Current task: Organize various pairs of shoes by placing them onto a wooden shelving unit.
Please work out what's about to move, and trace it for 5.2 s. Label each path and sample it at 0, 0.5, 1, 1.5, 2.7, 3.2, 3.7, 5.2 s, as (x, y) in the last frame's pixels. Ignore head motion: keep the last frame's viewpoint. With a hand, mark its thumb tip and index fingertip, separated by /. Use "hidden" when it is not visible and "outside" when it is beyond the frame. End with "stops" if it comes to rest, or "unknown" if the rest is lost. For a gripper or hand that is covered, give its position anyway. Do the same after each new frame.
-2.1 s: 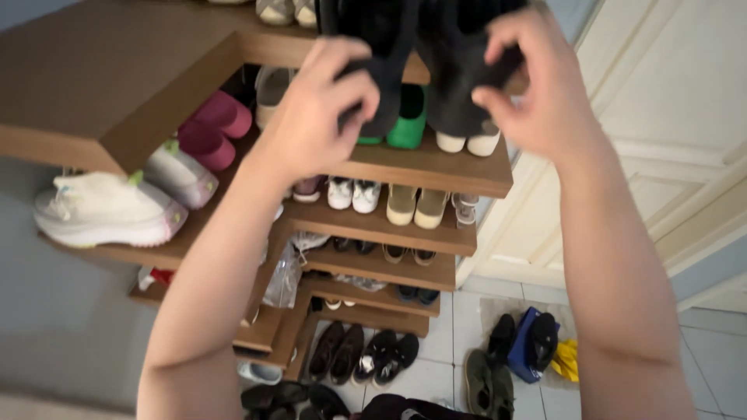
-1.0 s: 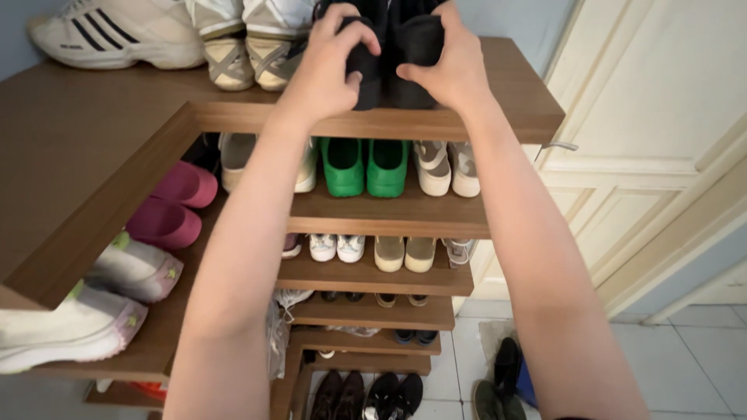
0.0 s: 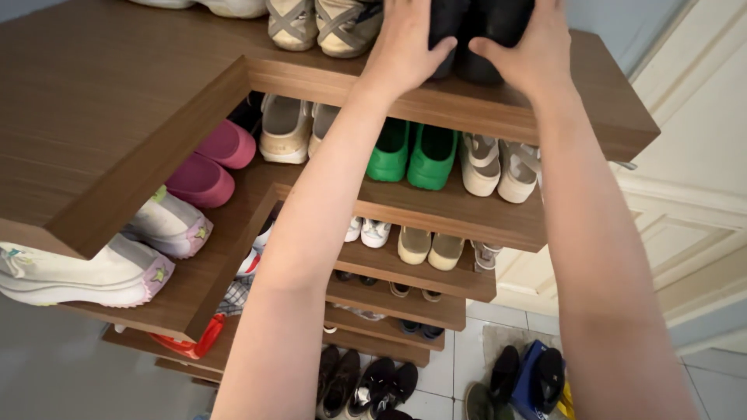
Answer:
black lace-up shoe: (445, 29) (454, 28) (448, 23) (452, 17) outside outside stops
black lace-up shoe: (498, 33) (502, 37) (503, 32) (509, 23) outside outside (494, 24) (499, 16)
white Adidas high-top sneaker: (204, 6) (204, 6) (204, 6) (204, 6) (204, 6) outside outside outside
left hand: (447, 41)/outside (457, 46)/outside (450, 46)/outside (449, 41)/outside (390, 18)/outside outside outside outside
right hand: (479, 49)/outside (482, 54)/outside (480, 55)/outside (492, 65)/outside (489, 52)/outside (490, 57)/outside (488, 67)/(510, 61) (480, 87)/(515, 46)

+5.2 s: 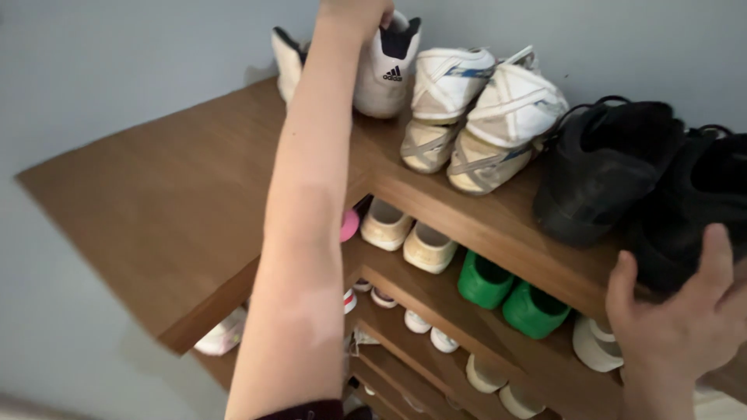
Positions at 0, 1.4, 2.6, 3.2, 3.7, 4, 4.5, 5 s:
black lace-up shoe: (605, 169) (605, 169) (605, 169) (605, 169) (605, 169) (605, 169) (537, 156) (528, 154)
black lace-up shoe: (694, 204) (651, 218) (645, 222) (666, 182) (670, 175) (654, 178) (620, 167) (605, 169)
white Adidas high-top sneaker: (288, 66) (305, 45) (275, 66) stops
white Adidas high-top sneaker: (388, 68) (375, 90) (364, 75) (369, 63) (331, 78) stops
stack of white cross-strap sneakers: (479, 119) (479, 119) (479, 119) (479, 119) (457, 109) (456, 110) (435, 106) (429, 103)
left hand: (385, 20)/(380, 21) (281, 53)/(256, 9) (318, 85)/(317, 44) (352, 73)/(323, 31) (480, 176)/(446, 76) (470, 174)/(447, 83) (446, 166)/(420, 76) (440, 160)/(416, 72)
right hand: (631, 274)/(707, 255) (628, 269)/(681, 257) (628, 271)/(664, 261) (640, 240)/(705, 222) (731, 158)/(746, 120) (720, 171)/(727, 128) (666, 171)/(688, 120) (640, 171)/(667, 123)

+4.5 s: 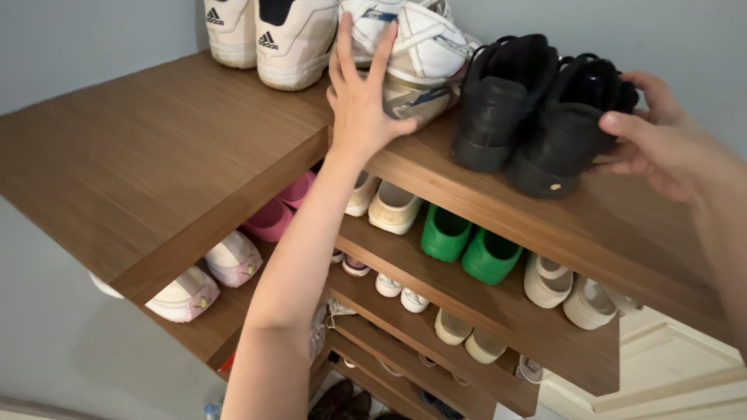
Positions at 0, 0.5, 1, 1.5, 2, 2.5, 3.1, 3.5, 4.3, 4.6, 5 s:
black lace-up shoe: (500, 102) (492, 101) (486, 97) (493, 92) (501, 88) (505, 85) (505, 102) (500, 141) hidden hidden hidden
black lace-up shoe: (568, 123) (556, 123) (538, 124) (556, 125) (554, 127) (573, 114) (567, 123) (582, 178) hidden hidden hidden
left hand: (416, 123)/(393, 27) (410, 119)/(388, 25) (411, 119)/(392, 28) (428, 96)/(407, 29) (502, 112)/(503, 67) (481, 138)/(486, 59) (485, 144)/(491, 63) (464, 316)/(462, 285) outside outside outside
right hand: (606, 123)/(624, 80) (585, 122)/(607, 82) (568, 130)/(582, 85) (608, 91)/(598, 109) (581, 104)/(580, 118) (536, 170)/(614, 75) (522, 164)/(607, 96) (491, 362)/(557, 343) outside outside outside

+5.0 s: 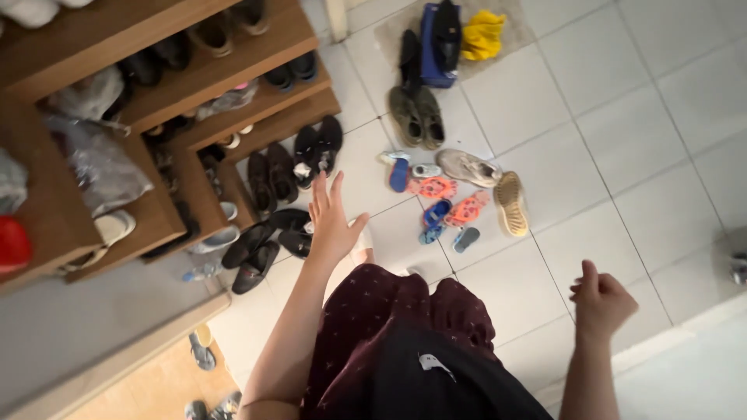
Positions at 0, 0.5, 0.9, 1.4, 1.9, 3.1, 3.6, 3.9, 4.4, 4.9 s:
beige knit sneaker: (468, 167) (468, 167) (468, 167) (468, 167) (468, 167) (468, 167) (471, 149) (478, 113) stops
beige knit sneaker: (511, 204) (511, 204) (511, 204) (511, 204) (511, 204) (499, 194) (502, 205) (485, 198) (474, 134) (448, 119)
left hand: (367, 216)/(338, 171) (306, 191)/(274, 154) (312, 137)/(295, 99) (388, 137)/(385, 116) (404, 144)/(403, 137) (456, 133)/(463, 129) (471, 148)/(481, 148) (473, 125)/(481, 122) (473, 157)/(483, 138) (451, 138)/(458, 128)
right hand: (584, 270)/(579, 281) (467, 201)/(465, 163) (429, 152)/(448, 120) (431, 144)/(435, 128) (423, 142)/(421, 143) (513, 195)/(523, 195) (529, 208)/(529, 216) (494, 201)/(493, 212) (497, 143)/(501, 143) (472, 127)/(472, 123)

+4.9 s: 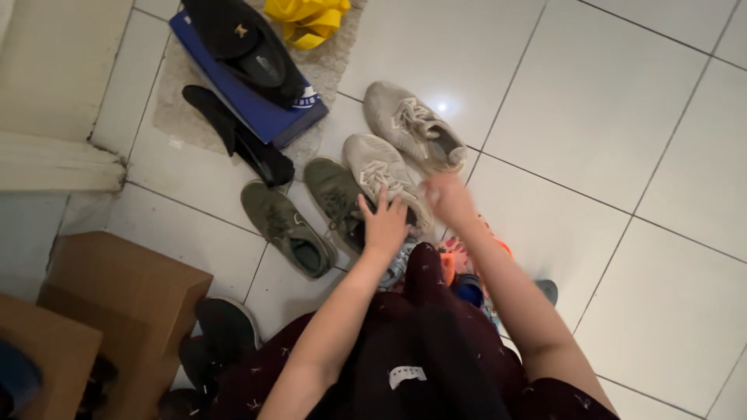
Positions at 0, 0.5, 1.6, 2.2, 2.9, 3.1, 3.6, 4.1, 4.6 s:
beige knit sneaker: (413, 127) (425, 153) (445, 234) outside hidden hidden hidden hidden hidden
beige knit sneaker: (383, 177) (379, 190) (360, 269) outside hidden hidden hidden hidden hidden
left hand: (410, 229)/(405, 202) (418, 246)/(406, 231) (347, 297)/(339, 277) outside unknown
right hand: (425, 193)/(420, 184) (444, 206)/(437, 188) (459, 253)/(462, 239) outside unknown

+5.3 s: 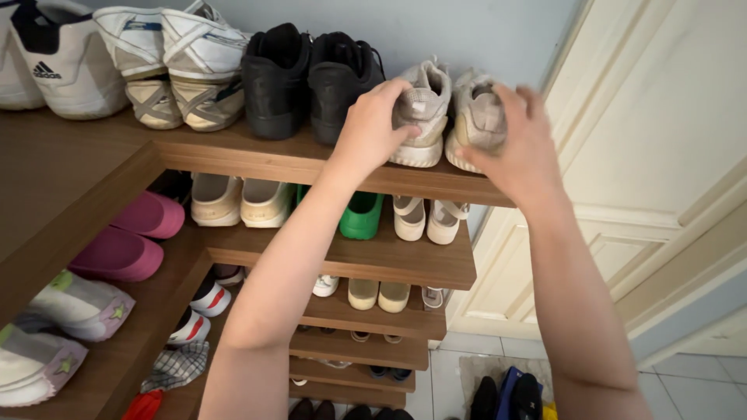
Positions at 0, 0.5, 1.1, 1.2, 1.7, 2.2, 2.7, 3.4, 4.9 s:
beige knit sneaker: (420, 111) (424, 104) (433, 101) (431, 101) (425, 111) (425, 111) hidden hidden hidden
beige knit sneaker: (479, 120) (482, 116) (491, 109) (490, 108) (484, 114) (484, 114) hidden hidden hidden
left hand: (418, 133)/(409, 89) (420, 132)/(411, 87) (449, 131)/(423, 68) (442, 147)/(423, 77) (457, 151)/(427, 93) outside/(494, 373) outside outside outside/(432, 418)
right hand: (461, 152)/(499, 86) (481, 152)/(507, 104) (496, 139)/(520, 80) (497, 139)/(533, 77) (504, 159)/(545, 118) (471, 352)/(452, 335) outside outside outside

